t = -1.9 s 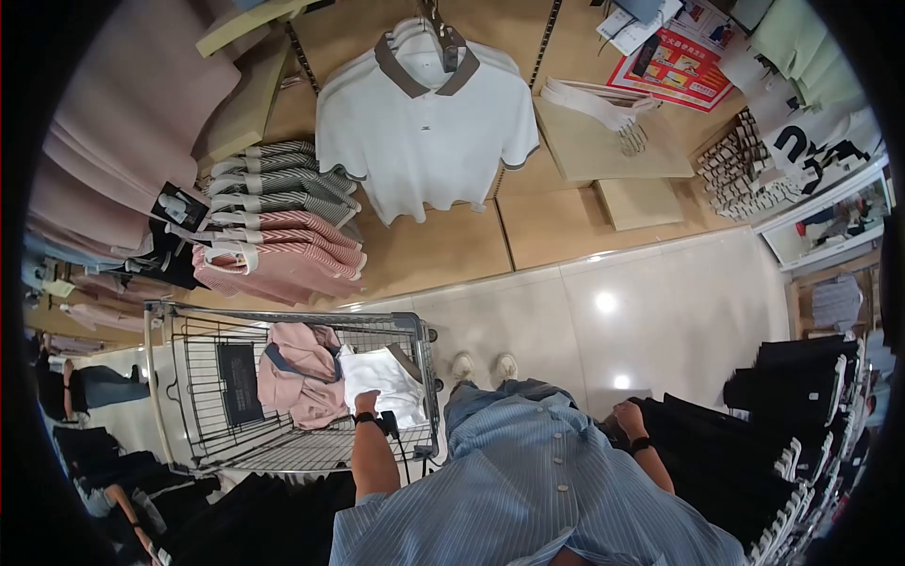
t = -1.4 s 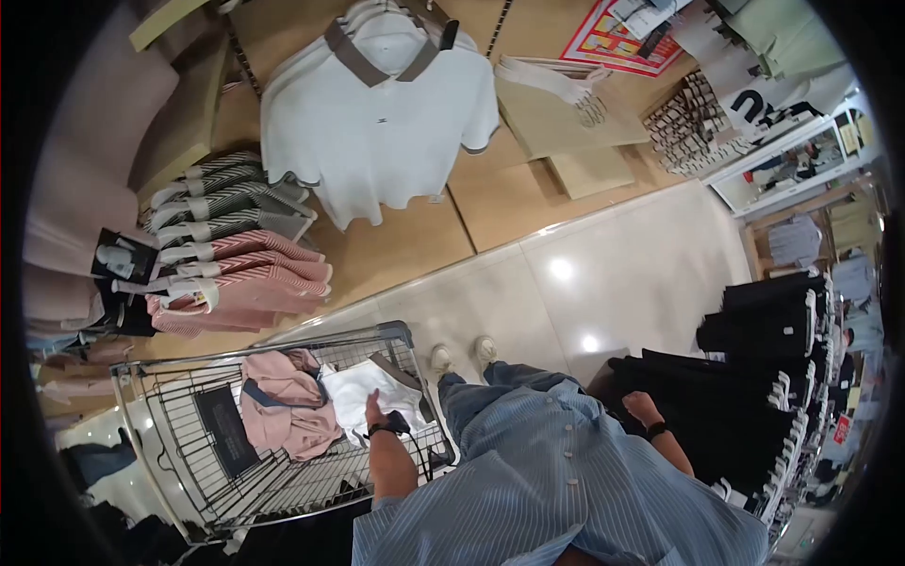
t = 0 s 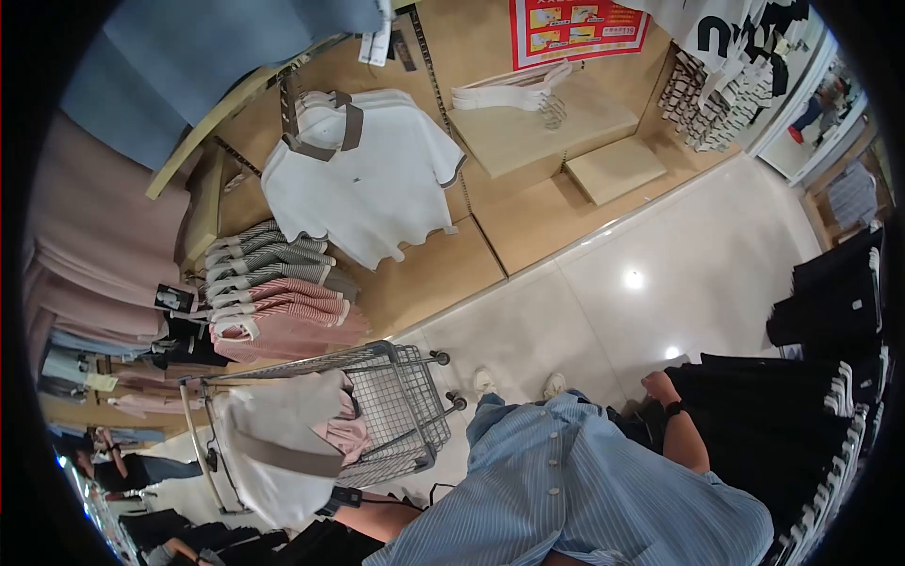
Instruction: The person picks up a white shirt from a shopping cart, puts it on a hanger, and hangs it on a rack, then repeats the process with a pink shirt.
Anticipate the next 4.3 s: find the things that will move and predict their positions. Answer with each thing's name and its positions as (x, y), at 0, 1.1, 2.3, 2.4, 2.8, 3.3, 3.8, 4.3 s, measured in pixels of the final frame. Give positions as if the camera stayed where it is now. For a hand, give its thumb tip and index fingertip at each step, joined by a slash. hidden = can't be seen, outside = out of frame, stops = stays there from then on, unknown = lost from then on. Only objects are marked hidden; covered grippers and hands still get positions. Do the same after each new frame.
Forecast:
white polo shirt with brown collar: (280, 446) (695, 296) (483, 264) (490, 250) (521, 189) (535, 167) (512, 193) (498, 200)
left hand: (292, 460)/(264, 469) (593, 359)/(574, 318) (463, 243)/(483, 234) (472, 226)/(489, 220) (503, 188)/(504, 195) (500, 202)/(491, 195) (477, 196)/(478, 197) (468, 206)/(470, 209)
right hand: (642, 383)/(645, 383) (661, 321)/(657, 298) (515, 232)/(475, 199) (513, 218)/(479, 189) (533, 146)/(514, 127) (539, 131)/(518, 113) (551, 142)/(540, 140) (547, 92)/(534, 83)

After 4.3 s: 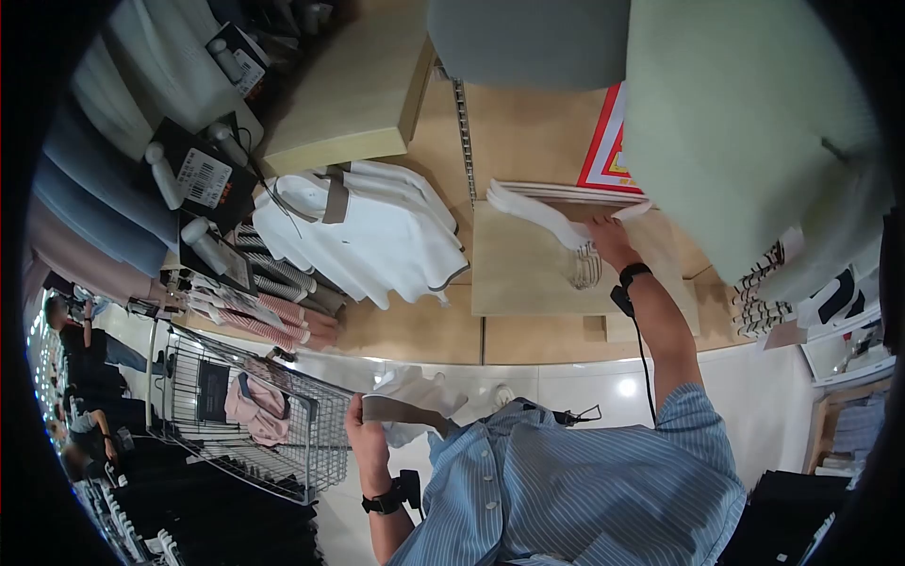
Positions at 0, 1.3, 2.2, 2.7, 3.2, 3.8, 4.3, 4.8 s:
white polo shirt with brown collar: (410, 403) (422, 385) (420, 387) (346, 382) (350, 404) (391, 392) (424, 400) (390, 410)
white plastic hanger: (573, 229) (446, 340) (471, 350) (492, 377) (440, 390) (396, 424) (339, 447) (344, 421)
left hand: (372, 400)/(377, 399) (398, 389)/(389, 371) (366, 366)/(366, 361) (385, 372)/(364, 353) (417, 401)/(392, 380) (388, 434)/(364, 416) (340, 453)/(301, 438) (345, 429)/(327, 410)
right hand: (595, 240)/(587, 220) (465, 381)/(471, 349) (482, 368)/(493, 349) (492, 392)/(489, 362) (436, 403)/(429, 369) (436, 379)/(431, 355) (511, 346)/(505, 329) (450, 419)/(438, 391)

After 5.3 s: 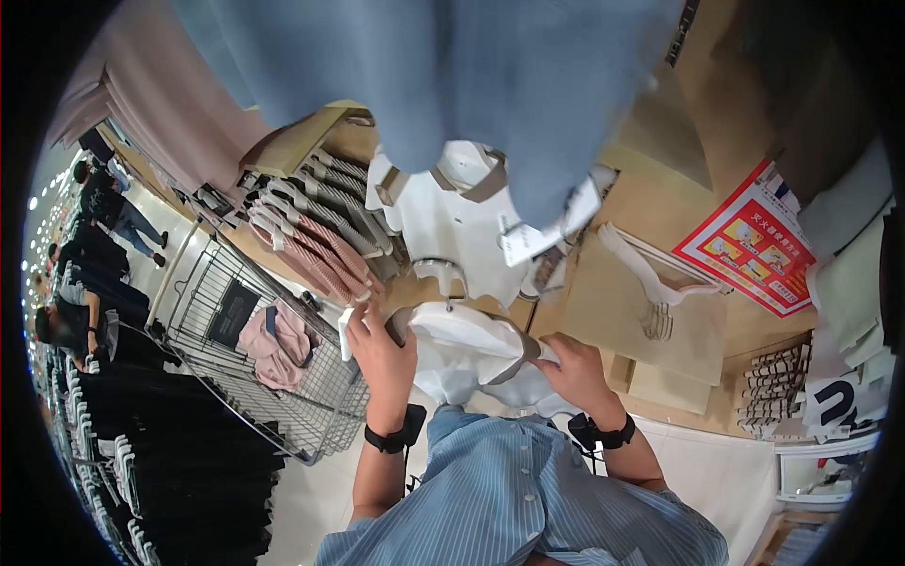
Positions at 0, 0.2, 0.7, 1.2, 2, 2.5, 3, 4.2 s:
white polo shirt with brown collar: (460, 361) (438, 325) (421, 275) (423, 272) (433, 281) stops
white plastic hanger: (455, 320) (437, 274) (423, 241) (430, 238) (436, 245) stops
left hand: (401, 334)/(378, 300) (378, 306)/(358, 281) (388, 284)/(384, 278) (398, 289)/(398, 272) (427, 303)/(422, 291) (433, 321)/(432, 308) (427, 313)/(425, 301) (431, 316)/(427, 314)
right hand: (537, 360)/(544, 340) (519, 328)/(531, 307) (493, 292)/(504, 274) (442, 324)/(460, 309) (439, 303)/(441, 304) (431, 313)/(439, 306) (439, 312)/(446, 310) (435, 320)/(438, 320)

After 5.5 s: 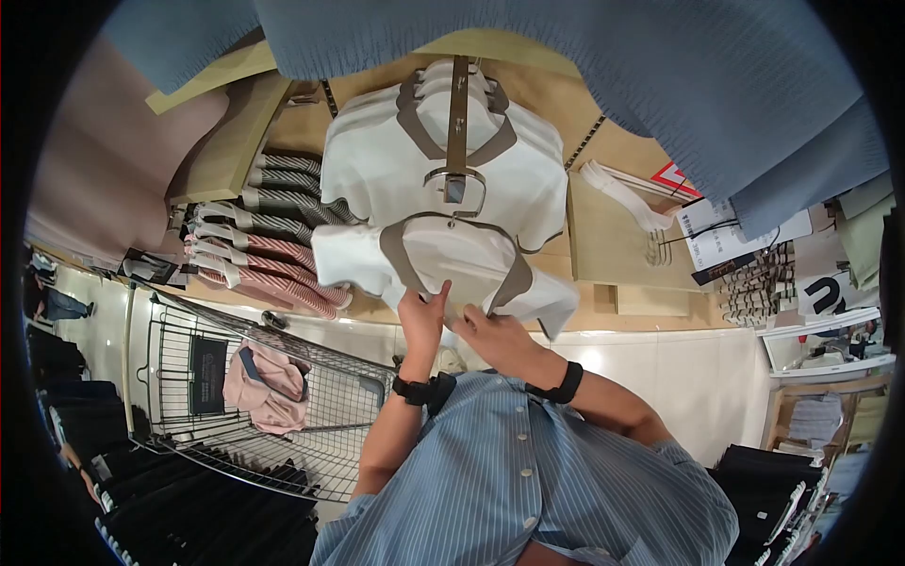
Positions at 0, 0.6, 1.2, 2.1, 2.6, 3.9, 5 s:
white polo shirt with brown collar: (450, 273) (461, 274) (455, 274) (451, 270) (445, 271) (446, 272) (425, 276)
left hand: (449, 284)/(434, 284) (450, 302)/(452, 298) (457, 312)/(458, 301) (454, 307)/(453, 296) (455, 325)/(443, 306) (465, 297)/(461, 295) (459, 312)/(452, 304)
right hand: (479, 337)/(464, 320) (487, 324)/(477, 311) (486, 312)/(484, 300) (495, 305)/(493, 293) (506, 306)/(498, 296) (486, 308)/(489, 294) (501, 283)/(505, 216)

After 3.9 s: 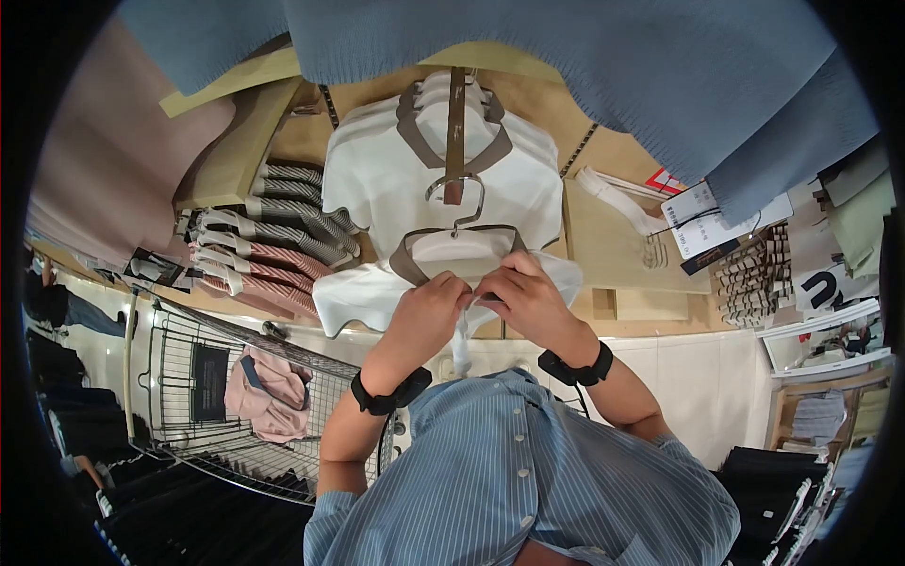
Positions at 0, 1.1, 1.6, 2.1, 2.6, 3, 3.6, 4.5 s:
white polo shirt with brown collar: (445, 279) (424, 283) (433, 253) (439, 218) stops
white plastic hanger: (457, 242) (446, 246) (475, 177) (468, 137) (452, 130) stops
metal shopping cart: (254, 399) (254, 399) (254, 399) (254, 399) (255, 396) (266, 404) (268, 420) (244, 435)
left hand: (465, 298)/(460, 296) (459, 312)/(452, 305) (439, 305)/(429, 279) (383, 330)/(371, 315) (382, 378)/(368, 368) (384, 429)/(351, 419) (397, 461)/(373, 447) (335, 504)/(327, 498)
right hand: (485, 309)/(488, 294) (499, 285)/(502, 220) (526, 232)/(524, 213) (509, 179)/(505, 166) (552, 230)/(574, 208) (573, 360)/(581, 351) (572, 451)/(579, 445) (479, 509)/(490, 505)

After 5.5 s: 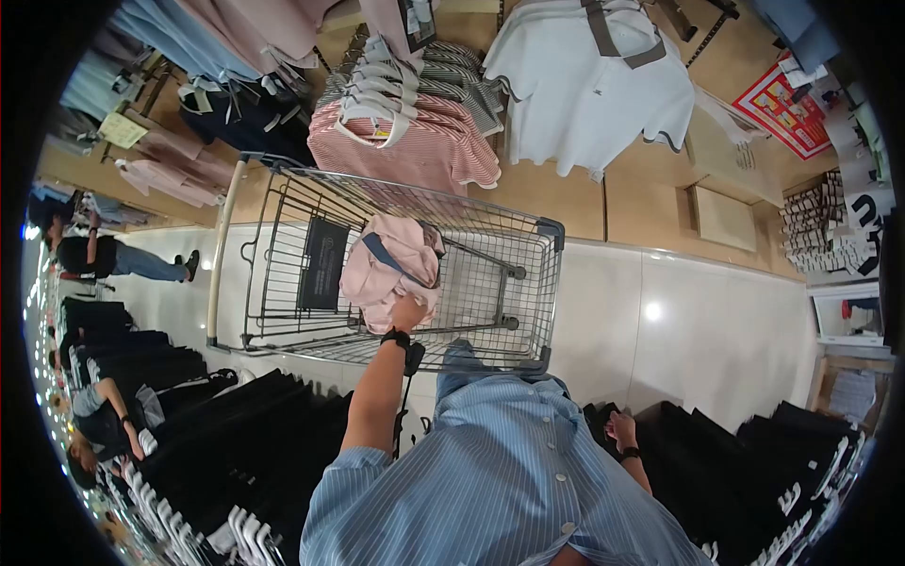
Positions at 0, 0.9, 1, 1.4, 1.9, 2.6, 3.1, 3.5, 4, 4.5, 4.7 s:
pink polo shirt with navy collar: (393, 272) (395, 268) (393, 267) (329, 238) (540, 262) (719, 319) (699, 265) (699, 221) (707, 199) (698, 201) (689, 206)
left hand: (426, 306)/(415, 295) (406, 292)/(402, 286) (406, 296)/(403, 289) (214, 286)/(213, 268) unknown
right hand: (612, 412)/(609, 419) (575, 475)/(573, 477) (578, 466)/(576, 469) (602, 441)/(600, 441) (631, 468)/(628, 467) (744, 411)/(742, 408) (754, 265)/(743, 266) (769, 211)/(769, 198) (774, 188)/(772, 175) (754, 160)/(750, 152) (754, 147)/(751, 128)

